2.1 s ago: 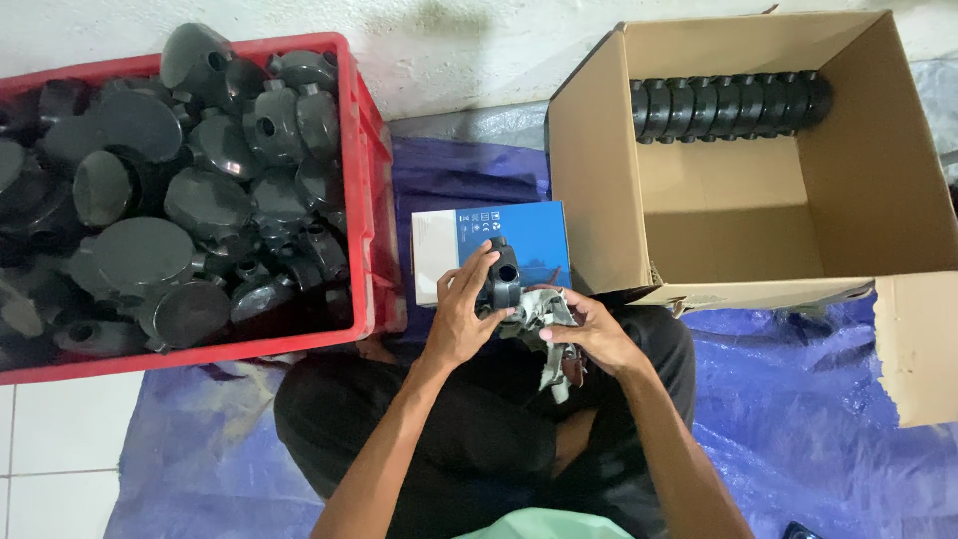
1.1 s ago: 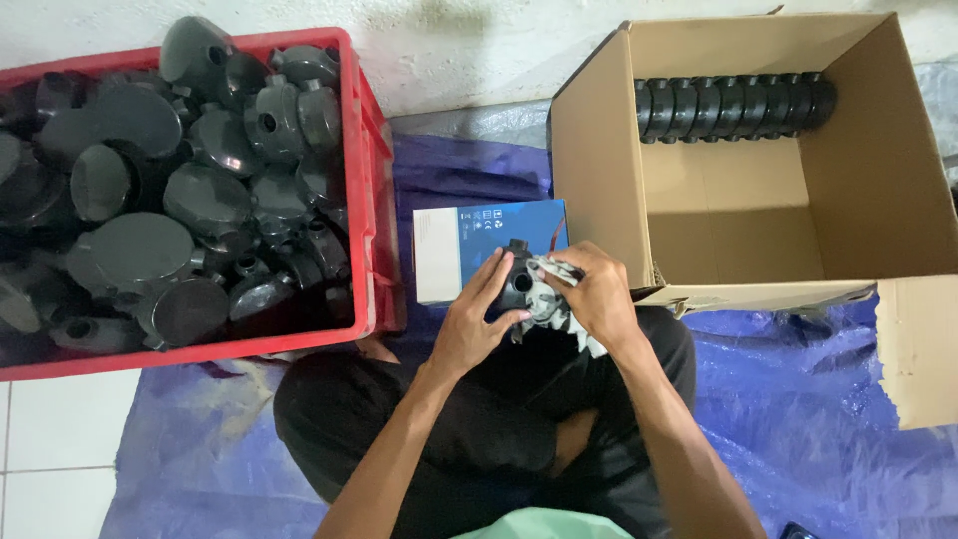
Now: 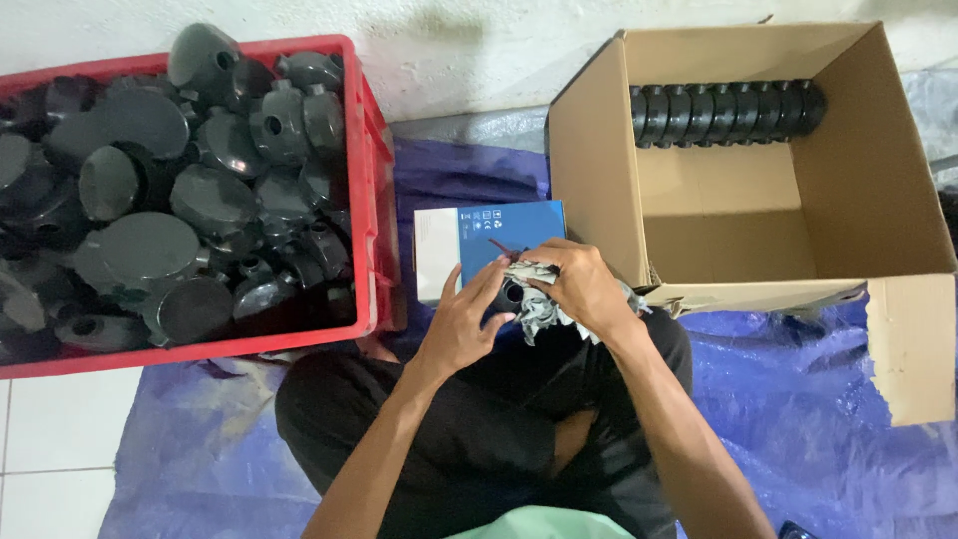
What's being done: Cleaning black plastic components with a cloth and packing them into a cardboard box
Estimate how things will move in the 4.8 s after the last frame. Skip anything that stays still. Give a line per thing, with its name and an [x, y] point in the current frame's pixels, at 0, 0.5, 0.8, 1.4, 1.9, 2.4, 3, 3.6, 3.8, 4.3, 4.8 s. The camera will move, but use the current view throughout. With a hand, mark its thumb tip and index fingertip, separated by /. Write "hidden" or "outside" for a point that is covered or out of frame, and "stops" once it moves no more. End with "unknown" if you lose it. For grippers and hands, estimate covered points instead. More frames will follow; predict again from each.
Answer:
round black plastic junction box: [507, 290] [508, 278] [507, 280] [500, 283] [498, 280] [496, 283] [503, 278] [492, 271] [489, 266] [481, 258] [481, 258]
grey patterned cloth: [542, 301] [545, 300] [542, 295] [532, 291] [536, 296] [532, 297] [533, 297] [524, 306] [541, 307] [543, 325] [557, 348]
left hand: [513, 315]/[508, 261] [509, 309]/[496, 263] [502, 313]/[495, 266] [498, 310]/[491, 265] [499, 301]/[485, 266] [491, 310]/[480, 273] [503, 298]/[499, 267] [499, 284]/[484, 260] [481, 262]/[457, 240] [537, 315]/[539, 269] [539, 334]/[546, 309]
right hand: [525, 279]/[514, 260] [541, 261]/[539, 249] [536, 255]/[536, 242] [519, 255]/[531, 239] [529, 260]/[538, 250] [521, 257]/[531, 244] [529, 277]/[540, 261] [519, 268]/[532, 259] [543, 267]/[558, 262] [537, 284]/[544, 262] [567, 330]/[564, 275]

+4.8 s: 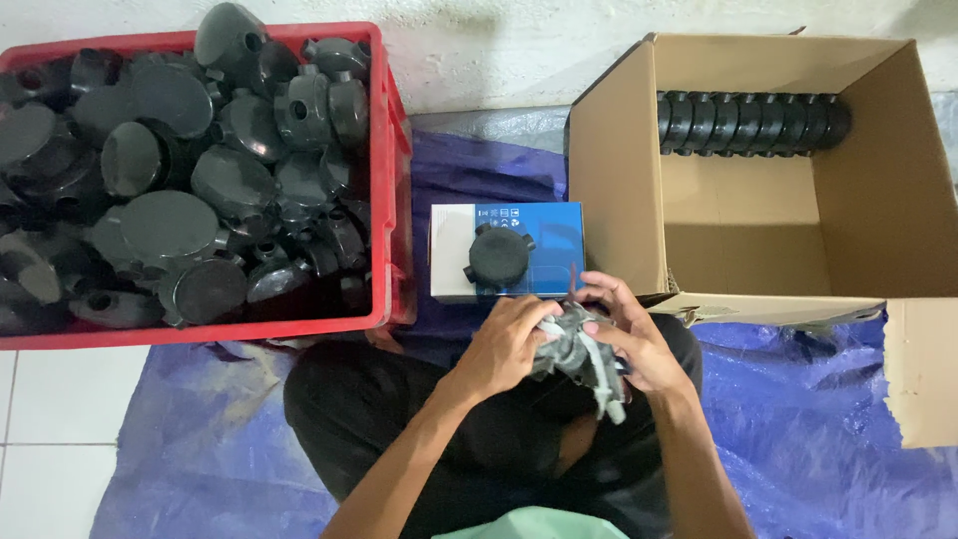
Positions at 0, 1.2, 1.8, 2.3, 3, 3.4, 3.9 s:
grey patterned cloth: [573, 349] [557, 366] [562, 364] [558, 375] [553, 372] [558, 319] [585, 297]
left hand: [556, 334]/[564, 310] [534, 313]/[542, 313] [544, 325]/[551, 314] [540, 329]/[531, 280] [535, 310]/[537, 295] [509, 304]/[475, 230] [502, 293]/[481, 236]
right hand: [585, 331]/[584, 276] [552, 333]/[560, 333] [562, 328]/[569, 315] [551, 337]/[552, 337] [552, 344]/[547, 302] [528, 288]/[526, 254] [514, 280]/[505, 257]

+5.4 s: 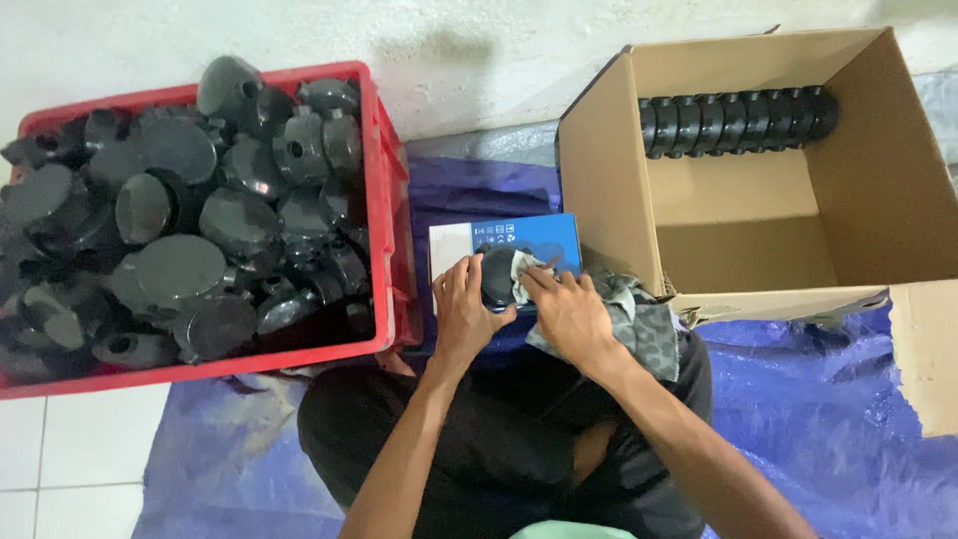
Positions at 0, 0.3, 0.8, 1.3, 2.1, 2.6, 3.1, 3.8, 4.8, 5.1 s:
grey patterned cloth: [617, 319] [584, 304] [581, 312] [535, 361] [536, 357] [556, 360] [552, 358] [618, 351] [591, 344] [605, 331]
left hand: [509, 311]/[483, 256] [501, 306]/[477, 258] [508, 311]/[482, 257] [507, 310]/[478, 257] [506, 310]/[478, 258] [528, 304]/[501, 244] [514, 313]/[465, 264] [509, 312]/[479, 253] [490, 299]/[478, 258] [497, 308]/[476, 259]
right hand: [549, 306]/[524, 283] [511, 305]/[493, 293] [538, 280]/[524, 253] [527, 322]/[525, 287] [529, 315]/[527, 281] [551, 320]/[552, 286] [552, 315]/[544, 278] [557, 330]/[526, 301] [498, 330]/[478, 301] [520, 309]/[500, 277]

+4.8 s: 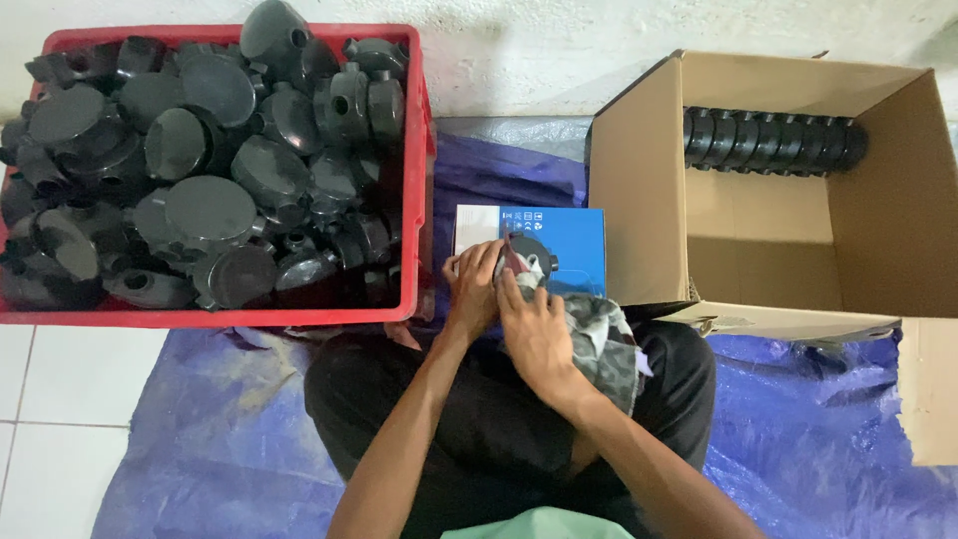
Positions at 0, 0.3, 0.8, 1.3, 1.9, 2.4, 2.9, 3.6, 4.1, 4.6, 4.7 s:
round black plastic junction box: [525, 260] [519, 262] [519, 263] [525, 263] [553, 275] [684, 313] [795, 284] [791, 167] [703, 166] [667, 177] [666, 178]
grey patterned cloth: [596, 341] [611, 331] [617, 329] [604, 336] [525, 366] stops
left hand: [509, 283]/[504, 241] [516, 293]/[504, 241] [521, 303]/[503, 243] [522, 294]/[505, 243] [541, 313]/[539, 241] [672, 352]/[678, 271] [752, 317]/[782, 270] [748, 212]/[779, 163] [688, 154]/[723, 138] [676, 140]/[685, 145] [674, 143]/[681, 147]
right hand: [519, 313]/[502, 282] [544, 296]/[527, 262] [555, 299]/[530, 261] [545, 319]/[523, 284] [576, 323]/[566, 315] [695, 321]/[687, 294] [791, 297]/[791, 260] [809, 149]/[779, 158] [681, 183]/[693, 144] [659, 192]/[662, 165] [668, 202]/[662, 173]

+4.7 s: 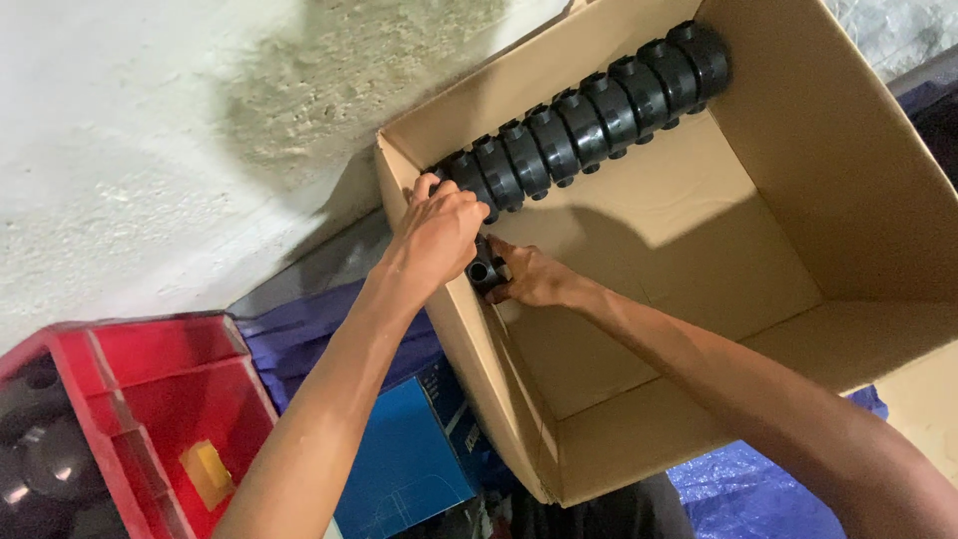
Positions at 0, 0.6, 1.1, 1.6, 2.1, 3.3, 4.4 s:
round black plastic junction box: [484, 268] [486, 267] [488, 269] [367, 376] hidden hidden hidden
left hand: [461, 232]/[475, 227] [464, 231]/[475, 221] [465, 229]/[494, 213] [404, 506]/[395, 463] outside [283, 521]/[213, 471] outside
right hand: [506, 291]/[484, 251] [470, 283]/[496, 244] [479, 288]/[499, 230] [424, 468]/[420, 409] outside outside outside

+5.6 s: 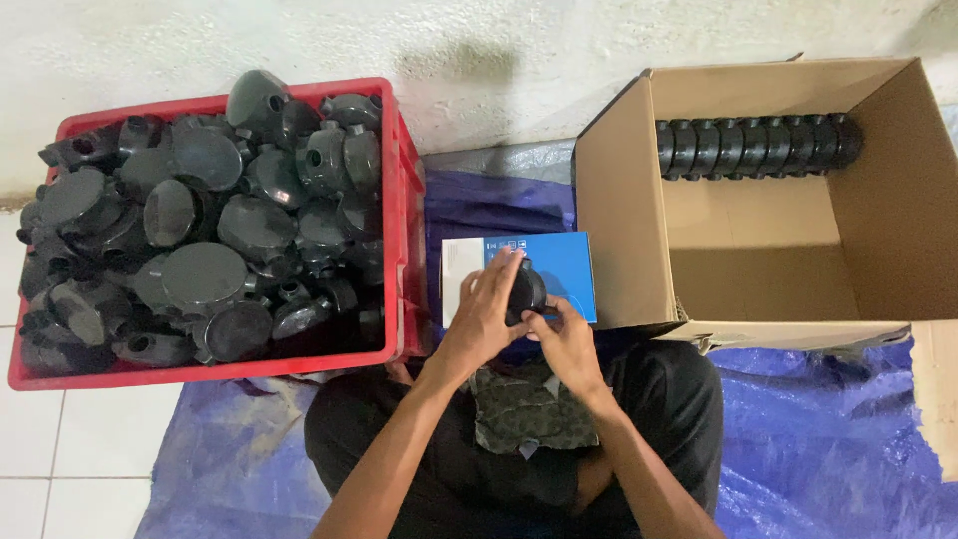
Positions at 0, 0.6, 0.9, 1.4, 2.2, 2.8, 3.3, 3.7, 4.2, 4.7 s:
grey patterned cloth: [530, 407] [530, 407] [528, 411] [522, 413] [547, 405] [575, 464] [565, 455] [588, 430] [579, 433] [561, 416]
left hand: [527, 323]/[521, 249] [529, 323]/[511, 265] [532, 337]/[526, 304] [494, 408]/[495, 362] [498, 400]/[508, 392] [525, 394]/[548, 389] [507, 381]/[540, 366] [525, 402]/[557, 366] [549, 369]/[553, 331] [529, 366]/[517, 379]
right hand: [527, 312]/[533, 302] [547, 353]/[548, 340] [521, 413]/[545, 365] [533, 421]/[542, 393] [509, 430]/[519, 348] [539, 462]/[531, 372] [531, 453]/[557, 321] [551, 411]/[555, 341] [548, 406]/[570, 343] [538, 386]/[542, 340]

